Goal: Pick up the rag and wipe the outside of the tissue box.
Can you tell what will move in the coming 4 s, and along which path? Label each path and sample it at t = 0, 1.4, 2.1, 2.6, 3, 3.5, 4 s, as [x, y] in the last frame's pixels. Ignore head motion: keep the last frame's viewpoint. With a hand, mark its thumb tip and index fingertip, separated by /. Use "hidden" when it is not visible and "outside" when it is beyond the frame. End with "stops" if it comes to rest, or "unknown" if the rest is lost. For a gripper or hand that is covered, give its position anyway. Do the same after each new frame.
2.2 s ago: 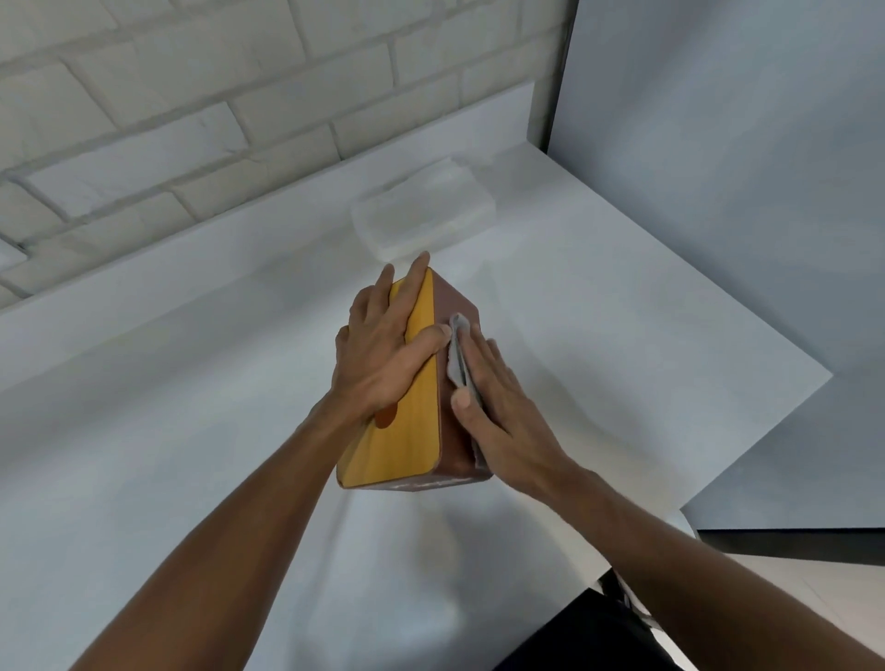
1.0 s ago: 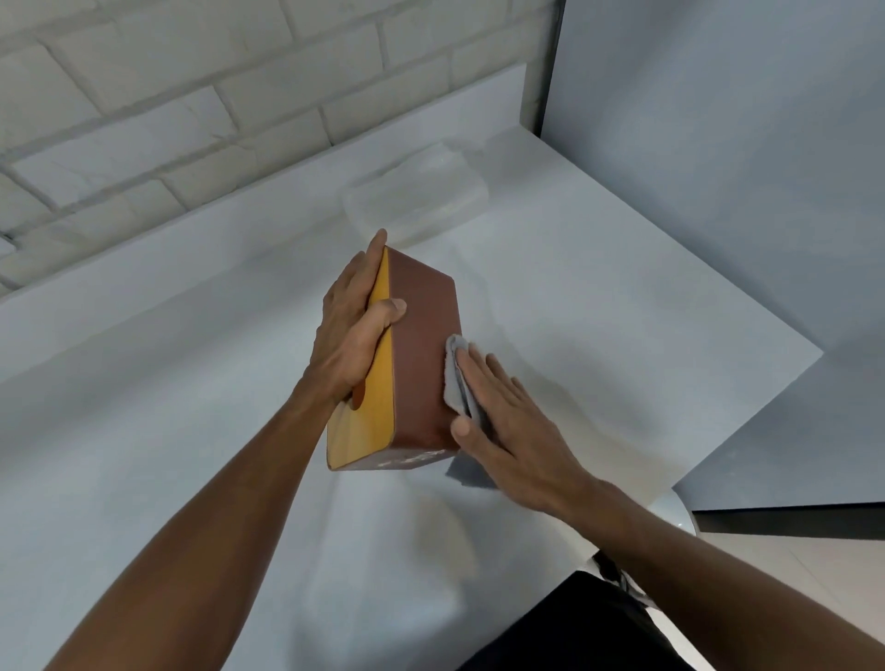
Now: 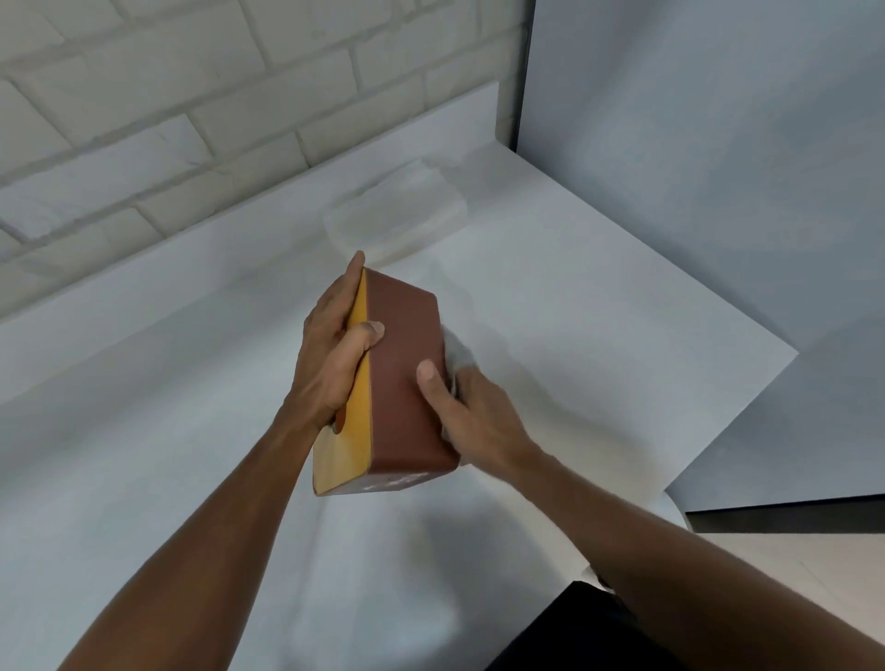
brown tissue box with yellow wooden lid: [387, 385] [382, 389] [380, 388] [384, 394] [413, 370] [425, 322] [407, 316]
gray rag: [456, 362] [455, 399] [446, 443] [471, 442] [499, 370] [506, 326] [516, 305]
left hand: [377, 324]/[360, 248] [370, 325]/[355, 254] [369, 325]/[348, 256] [365, 292]/[382, 296] [346, 272]/[373, 300] [423, 417]/[380, 229] [415, 356]/[347, 208]
right hand: [419, 362]/[428, 324] [429, 424]/[442, 363] [442, 502]/[432, 434] [480, 426]/[467, 365] [508, 322]/[486, 284] [503, 276]/[473, 251] [532, 264]/[512, 266]

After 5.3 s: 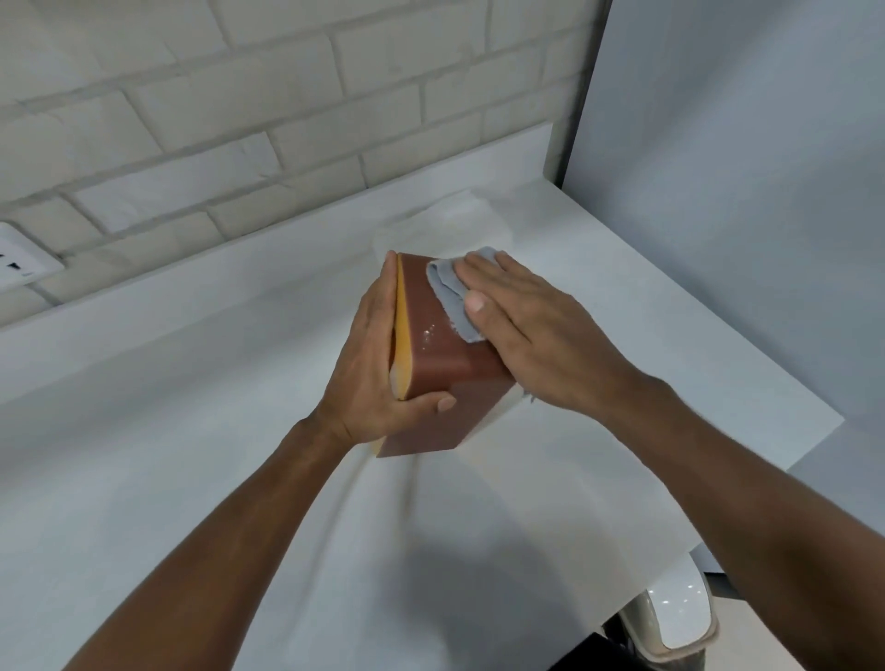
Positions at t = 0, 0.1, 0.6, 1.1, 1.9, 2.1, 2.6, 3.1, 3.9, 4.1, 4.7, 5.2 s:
gray rag: [456, 293] [452, 309] [483, 307] [486, 304] [483, 296] [475, 288] [488, 295] [461, 286] [490, 293] [506, 348] [497, 349] [494, 339]
left hand: [469, 378]/[398, 259] [463, 380]/[393, 260] [472, 383]/[407, 259] [484, 388]/[426, 252] [468, 389]/[409, 258] [476, 386]/[417, 257] [478, 394]/[424, 261] [474, 399]/[422, 261] [466, 406]/[414, 269] [461, 400]/[409, 269] stops
right hand: [475, 295]/[462, 262] [465, 331]/[453, 289] [503, 301]/[486, 266] [491, 320]/[474, 276] [495, 320]/[473, 277] [488, 301]/[465, 278] [504, 290]/[487, 285] [477, 308]/[457, 267] [514, 311]/[492, 272] [525, 389]/[504, 329] [519, 359]/[496, 303] [503, 373]/[481, 319]

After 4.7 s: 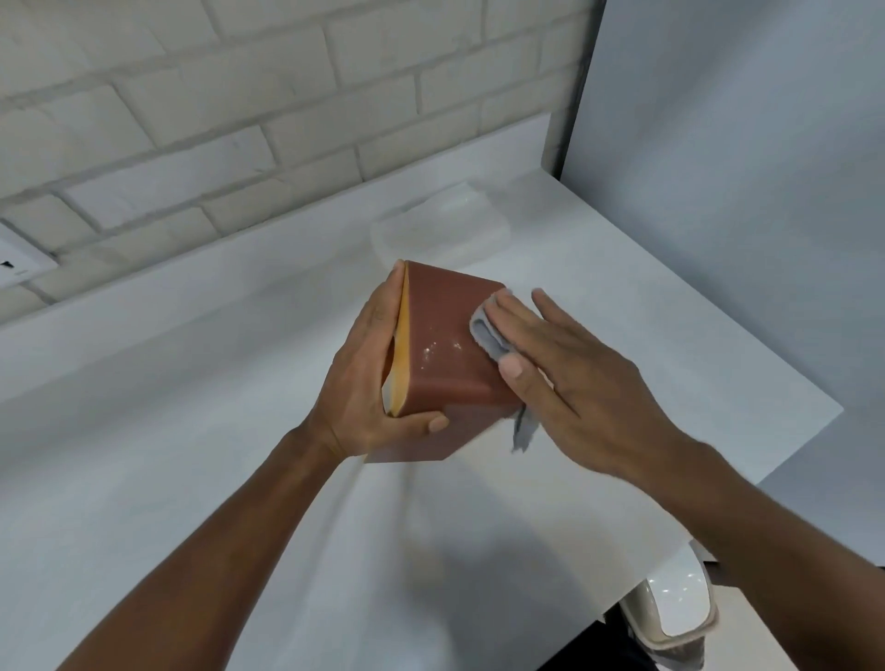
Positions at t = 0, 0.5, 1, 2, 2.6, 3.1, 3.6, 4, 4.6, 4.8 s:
brown tissue box with yellow wooden lid: [440, 362] [436, 365] [443, 364] [442, 365] [468, 365] [478, 366] [461, 361] [446, 360] stops
gray rag: [495, 343] [492, 333] [507, 347] [499, 314] [513, 302] [551, 339] [507, 297] [504, 312] [512, 344] [520, 363]
left hand: [460, 396]/[404, 267] [457, 398]/[405, 270] [464, 401]/[410, 265] [471, 397]/[412, 259] [510, 406]/[451, 261] [527, 411]/[480, 267] [498, 400]/[446, 260] [485, 396]/[431, 261] [482, 387]/[423, 259] [478, 385]/[419, 261]
right hand: [517, 352]/[493, 296] [501, 367]/[479, 313] [520, 381]/[493, 322] [502, 372]/[469, 312] [536, 324]/[505, 280] [576, 347]/[538, 300] [517, 338]/[483, 288] [521, 358]/[489, 309] [523, 396]/[503, 331] [523, 425]/[502, 353]

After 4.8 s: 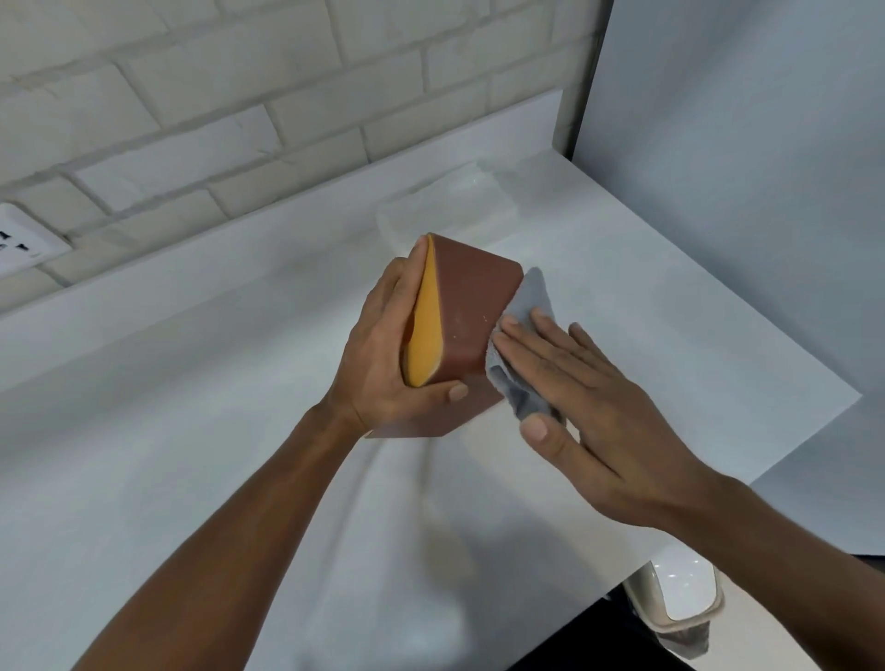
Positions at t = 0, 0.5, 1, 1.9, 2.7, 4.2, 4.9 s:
brown tissue box with yellow wooden lid: [445, 339] [443, 339] [423, 340] [418, 336] [431, 340] [450, 339] [470, 339]
gray rag: [523, 343] [511, 352] [481, 329] [472, 332] [482, 315] [480, 280] [554, 329]
left hand: [480, 366]/[423, 242] [476, 366]/[422, 241] [454, 367]/[400, 246] [441, 347]/[403, 253] [477, 364]/[413, 254] [495, 354]/[436, 259] [544, 383]/[481, 251]
right hand: [524, 405]/[505, 334] [509, 374]/[496, 314] [476, 379]/[460, 319] [442, 413]/[427, 335] [474, 369]/[455, 302] [464, 323]/[449, 264] [576, 355]/[542, 287]

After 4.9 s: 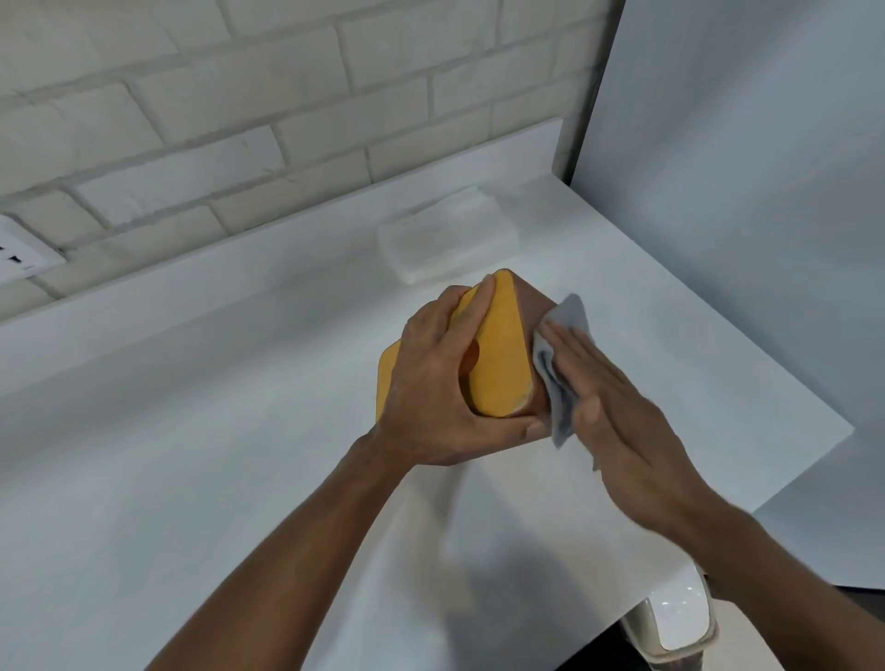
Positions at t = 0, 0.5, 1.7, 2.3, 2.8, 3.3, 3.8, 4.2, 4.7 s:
brown tissue box with yellow wooden lid: [473, 368] [465, 368] [446, 402] [438, 381] [447, 383] [451, 368] [462, 388] [482, 397] [424, 412]
gray rag: [561, 367] [541, 385] [566, 373] [504, 465] [493, 400] [471, 401] [497, 301] [600, 359] [620, 397]
left hand: [548, 416]/[485, 279] [527, 409]/[456, 283] [438, 285]/[456, 310] [416, 295]/[430, 301] [430, 303]/[436, 299] [432, 311]/[432, 300] [465, 346]/[425, 301] [520, 448]/[472, 288] [534, 431]/[469, 326]
right hand: [584, 395]/[549, 322] [550, 444]/[523, 359] [596, 333]/[575, 318] [502, 418]/[502, 423] [497, 361]/[501, 371] [442, 468]/[429, 464] [494, 299]/[502, 308] [605, 296]/[588, 303] [634, 332]/[631, 340]

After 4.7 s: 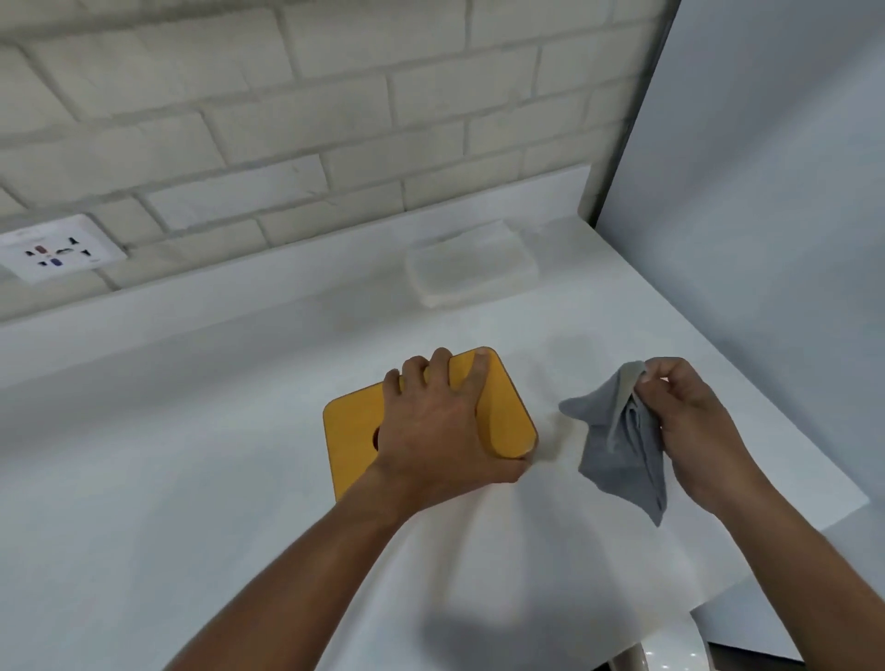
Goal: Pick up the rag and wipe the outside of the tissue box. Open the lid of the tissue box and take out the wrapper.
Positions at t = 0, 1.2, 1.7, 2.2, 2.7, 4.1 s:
brown tissue box with yellow wooden lid: [429, 429] [440, 439] [440, 439] [440, 439] [440, 439] [467, 406]
gray rag: [622, 437] [395, 401] [217, 462] [207, 495] stops
left hand: [532, 460]/[480, 352] [347, 401]/[351, 365] [157, 468]/[159, 458] [285, 377]/[281, 361] [450, 286]/[443, 278] [439, 485]/[402, 339]
right hand: [639, 375]/[635, 382] [416, 391]/[403, 356] [238, 430]/[240, 408] [329, 351]/[326, 347] [505, 296]/[502, 298] [481, 374]/[451, 347]

